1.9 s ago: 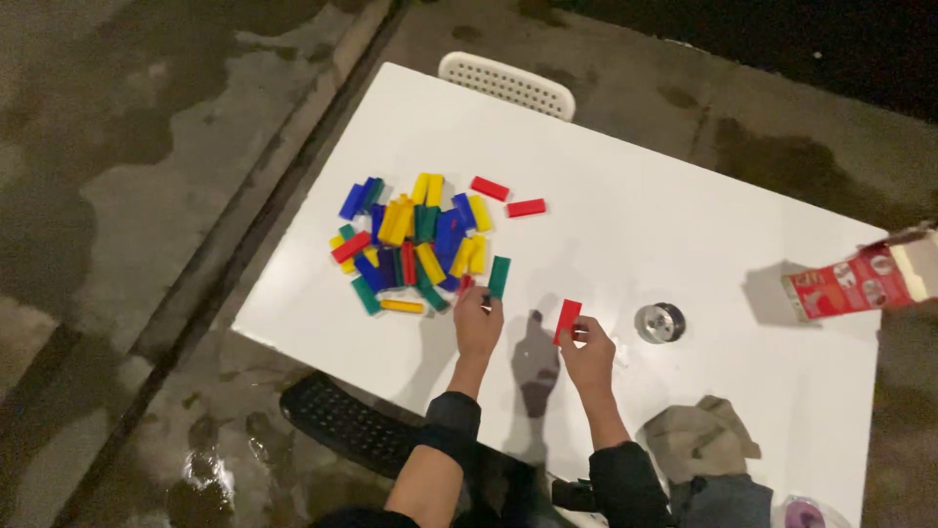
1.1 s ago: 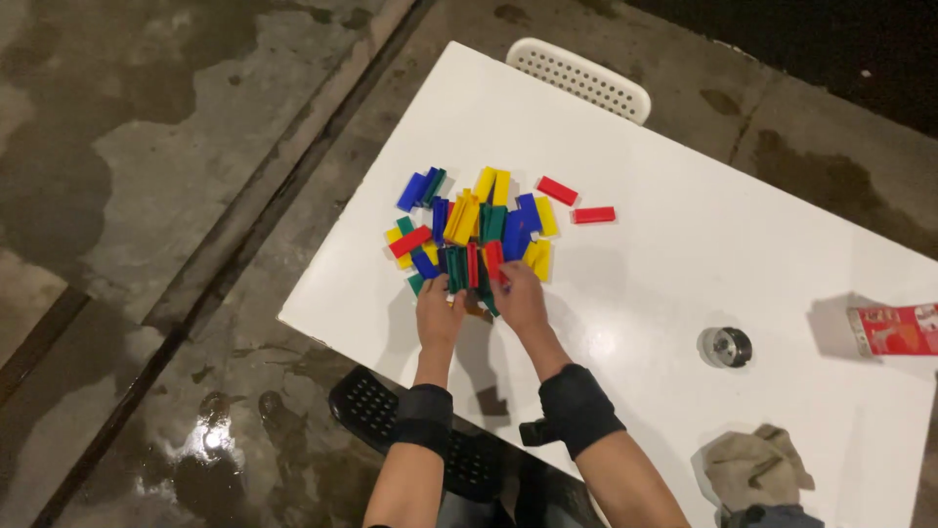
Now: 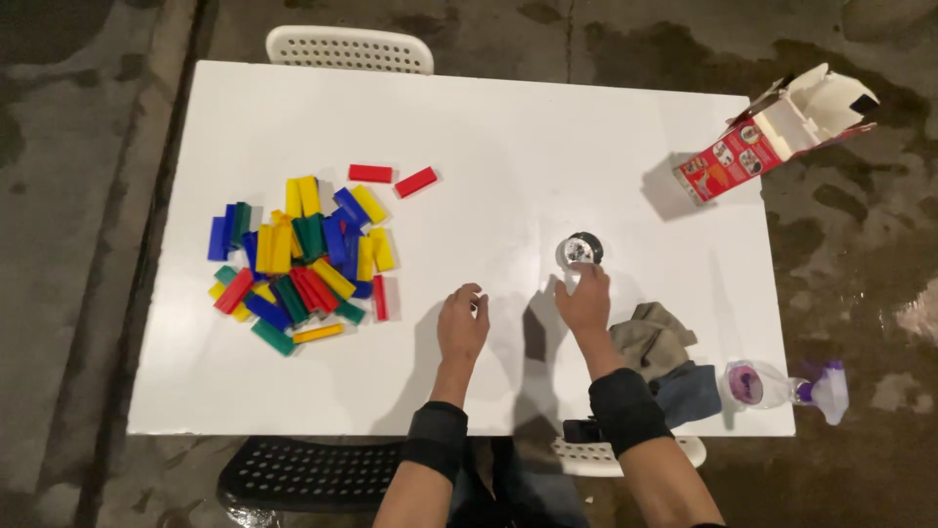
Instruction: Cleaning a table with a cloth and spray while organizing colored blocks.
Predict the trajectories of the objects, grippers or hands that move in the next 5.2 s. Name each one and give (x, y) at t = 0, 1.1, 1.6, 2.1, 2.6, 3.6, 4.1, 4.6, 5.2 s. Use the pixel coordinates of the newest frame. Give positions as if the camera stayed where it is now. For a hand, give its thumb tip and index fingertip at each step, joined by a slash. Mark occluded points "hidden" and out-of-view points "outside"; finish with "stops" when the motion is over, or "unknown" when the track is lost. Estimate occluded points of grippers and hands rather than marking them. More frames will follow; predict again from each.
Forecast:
round metal ashtray: (580, 252) (428, 244) stops
gray-brown cloth: (652, 342) (652, 342) (652, 342) (641, 352) (664, 368) (618, 426) (609, 373) (601, 334) (541, 347)
left hand: (483, 299)/(478, 293) (398, 310)/(392, 302) (434, 313)/(431, 331) (545, 356)/(540, 355) (593, 370)/(588, 354) (598, 389)/(587, 339) (500, 344)/(500, 312) (465, 314)/(465, 298) (434, 383)/(433, 376)
right hand: (558, 280)/(570, 263) (424, 264)/(428, 235) (487, 271)/(490, 275) (637, 349)/(664, 330) (652, 359)/(656, 348) (644, 373)/(663, 365) (685, 330)/(698, 311) (724, 298)/(719, 281) (636, 395)/(639, 385)

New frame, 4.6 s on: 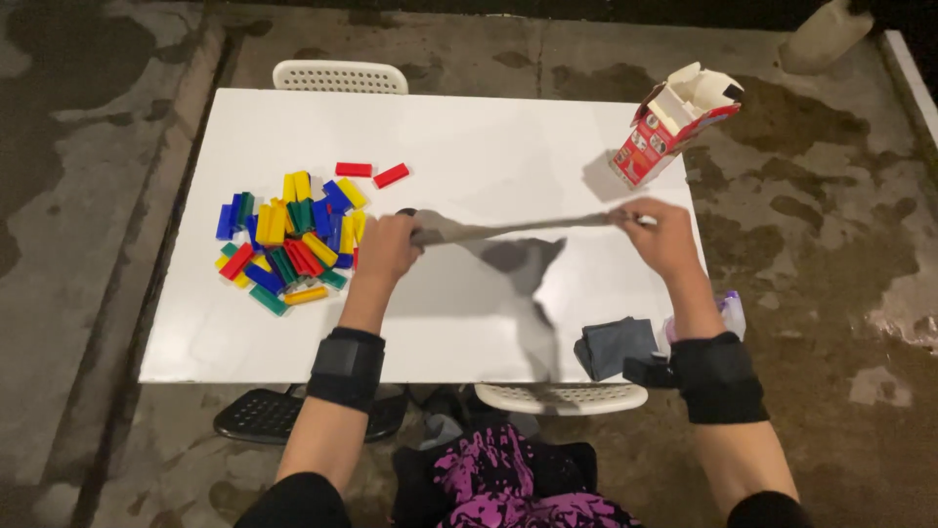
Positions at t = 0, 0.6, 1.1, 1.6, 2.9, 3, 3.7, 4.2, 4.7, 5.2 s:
gray-brown cloth: (516, 242) (495, 294) (489, 275) (485, 277) (547, 264) (546, 266) (520, 274) (542, 263) (539, 278) (493, 280)
left hand: (418, 248)/(418, 234) (406, 335)/(405, 331) (406, 267)/(402, 264) (412, 277)/(389, 267) (576, 291)/(561, 271) (554, 289)/(544, 274) (483, 283)/(471, 272) (547, 297)/(540, 276) (521, 284)/(510, 273) (482, 294)/(471, 270)
right hand: (623, 220)/(618, 206) (586, 343)/(590, 336) (578, 274)/(580, 273) (566, 272)/(583, 263) (595, 290)/(601, 281) (587, 293)/(594, 285) (568, 303)/(578, 293) (568, 299)/(577, 290) (547, 313)/(554, 303) (520, 296)/(521, 291)

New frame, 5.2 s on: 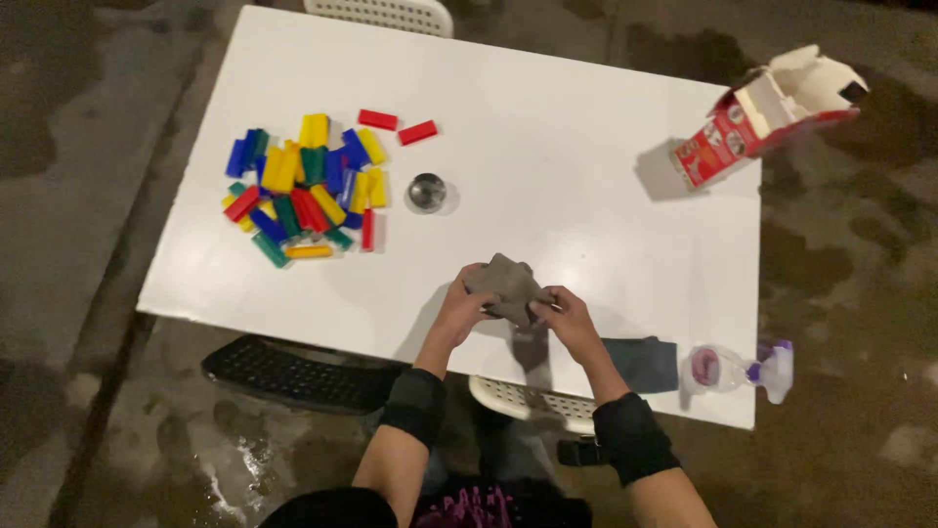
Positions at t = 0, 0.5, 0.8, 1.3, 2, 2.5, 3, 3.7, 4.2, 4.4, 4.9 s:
gray-brown cloth: (507, 287) (352, 299) (273, 307) (231, 311) (210, 294) (205, 279) (179, 296) stops
dark blue cloth: (639, 364) (639, 364) (639, 364) (639, 364) (639, 364) (639, 364) (639, 364) (639, 364) (627, 368) (635, 358) (618, 344)
left hand: (494, 295)/(487, 266) (367, 296)/(357, 261) (313, 309)/(313, 285) (263, 308)/(246, 309) (236, 293)/(228, 278) (220, 277)/(198, 252) (257, 270)/(256, 289) (446, 318)/(423, 329) (581, 369)/(575, 346) (609, 375)/(607, 334) (599, 359)/(595, 339)
right hand: (534, 303)/(537, 296) (420, 291)/(423, 277) (349, 301)/(353, 290) (307, 305)/(315, 296) (274, 298)/(285, 294) (283, 288)/(289, 272) (302, 283)/(319, 296) (476, 334)/(486, 344) (645, 376)/(650, 377) (680, 374)/(712, 382) (716, 338)/(744, 334)

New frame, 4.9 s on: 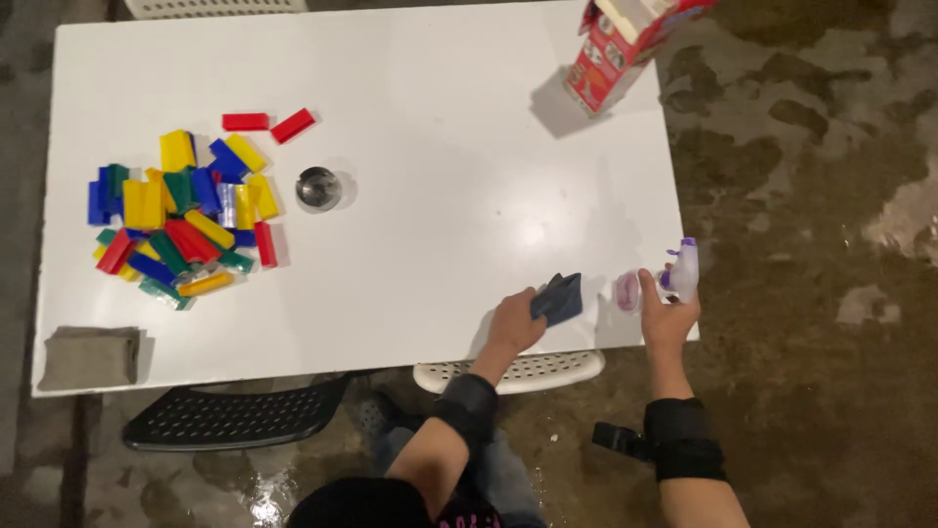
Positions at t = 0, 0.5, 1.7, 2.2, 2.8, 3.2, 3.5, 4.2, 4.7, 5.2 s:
dark blue cloth: (555, 299) (428, 303) (478, 433) (489, 476) (456, 431) (446, 396) (448, 390) (373, 368) (279, 373) (307, 381)
clear spray bottle with purple nozzle: (660, 282) (584, 296) (573, 399) (590, 412) (586, 404) (607, 379) (632, 385) (498, 315) (344, 277) (318, 280)
white perforated chair: (520, 371) (520, 371) (506, 398) (520, 430) (514, 453) stops
left hand: (543, 318)/(536, 299) (449, 326)/(424, 292) (476, 430)/(489, 407) (479, 479)/(494, 449) (463, 422)/(445, 406) (453, 393)/(437, 378) (456, 389)/(443, 378) (393, 365)/(382, 357) (314, 370)/(306, 368) (342, 381)/(333, 382)
right hand: (643, 271)/(669, 260) (561, 283)/(567, 277) (566, 413)/(573, 385) (580, 414)/(589, 407) (553, 381)/(562, 374) (591, 346)/(596, 358) (619, 348)/(629, 368) (478, 287)/(487, 284) (323, 282)/(340, 245) (325, 300)/(352, 231)

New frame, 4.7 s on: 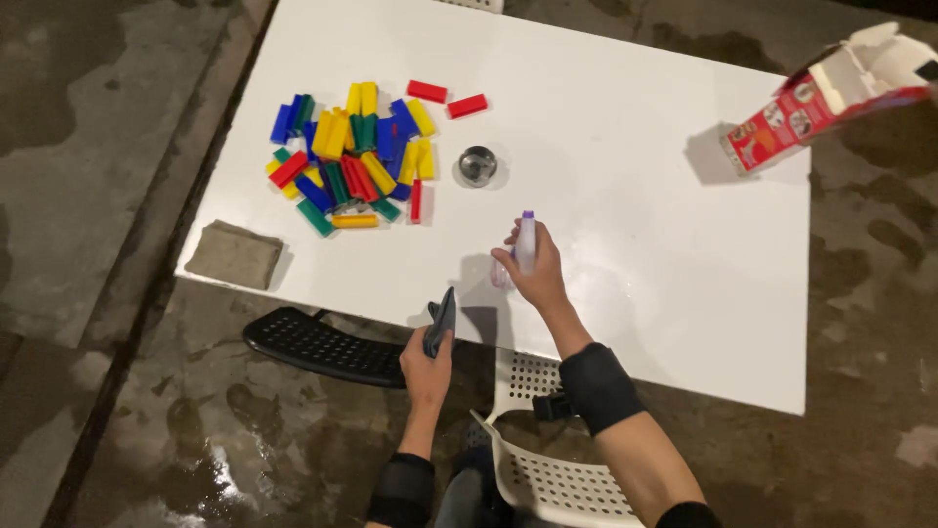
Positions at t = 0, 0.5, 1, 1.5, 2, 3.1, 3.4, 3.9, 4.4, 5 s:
dark blue cloth: (440, 321) (461, 338) (555, 290) (554, 239) (575, 118) (584, 281) (587, 270) (607, 148) (613, 165) (590, 305)
clear spray bottle with purple nozzle: (519, 252) (492, 249) stops
left hand: (448, 331)/(436, 328) (470, 349)/(457, 349) (575, 322)/(560, 289) (574, 263)/(570, 232) (595, 131)/(589, 105) (607, 313)/(595, 270) (611, 293)/(602, 255) (631, 167)/(622, 136) (629, 187)/(630, 157) (602, 338)/(608, 303)
right hand: (493, 252)/(515, 224) (481, 270)/(524, 214) (640, 307)/(663, 285) (632, 297)/(665, 264) (631, 300)/(665, 269) (651, 288)/(679, 264) (657, 295)/(693, 267) (661, 294)/(691, 266) (664, 296)/(692, 269) (660, 286)/(688, 263)

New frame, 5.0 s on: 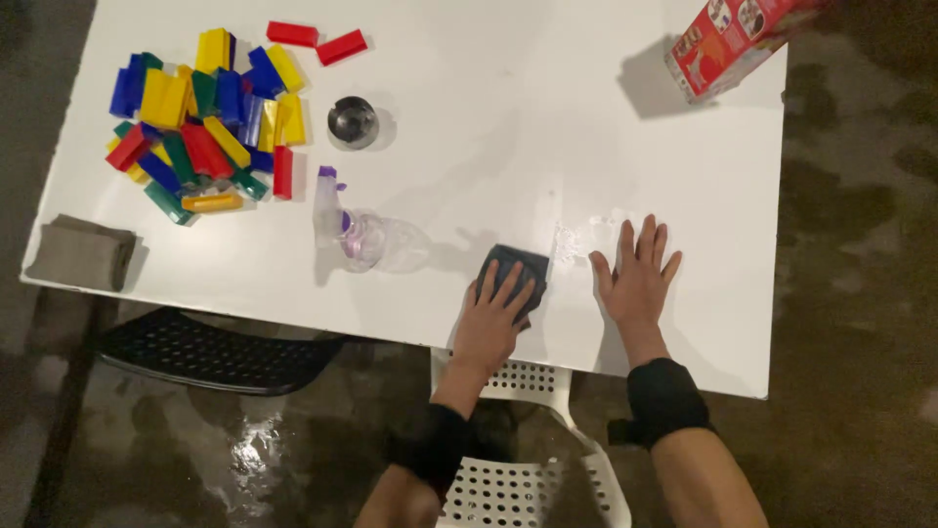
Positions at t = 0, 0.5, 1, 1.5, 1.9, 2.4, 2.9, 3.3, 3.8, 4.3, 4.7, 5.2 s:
dark blue cloth: (511, 285) (478, 269) (459, 117) (457, 107) (509, 221) (555, 321) (572, 175) (574, 74) (596, 140) (597, 309) (591, 296) (603, 109)
left hand: (526, 321)/(531, 281) (499, 291)/(490, 253) (487, 132)/(470, 96) (480, 126)/(469, 94) (536, 242)/(527, 206) (582, 343)/(573, 302) (605, 196)/(589, 153) (606, 88)/(590, 50) (614, 165)/(618, 123) (611, 346)/(619, 298) (619, 315)/(612, 274) (631, 126)/(622, 88)
right hand: (593, 257)/(628, 226) (562, 283)/(598, 246) (556, 287)/(597, 251) (570, 275)/(599, 245) (596, 268)/(615, 239) (653, 282)/(681, 251) (645, 277)/(683, 243) (639, 276)/(677, 246) (657, 273)/(684, 243) (668, 265)/(691, 236) (664, 269)/(688, 241) (659, 273)/(682, 247)

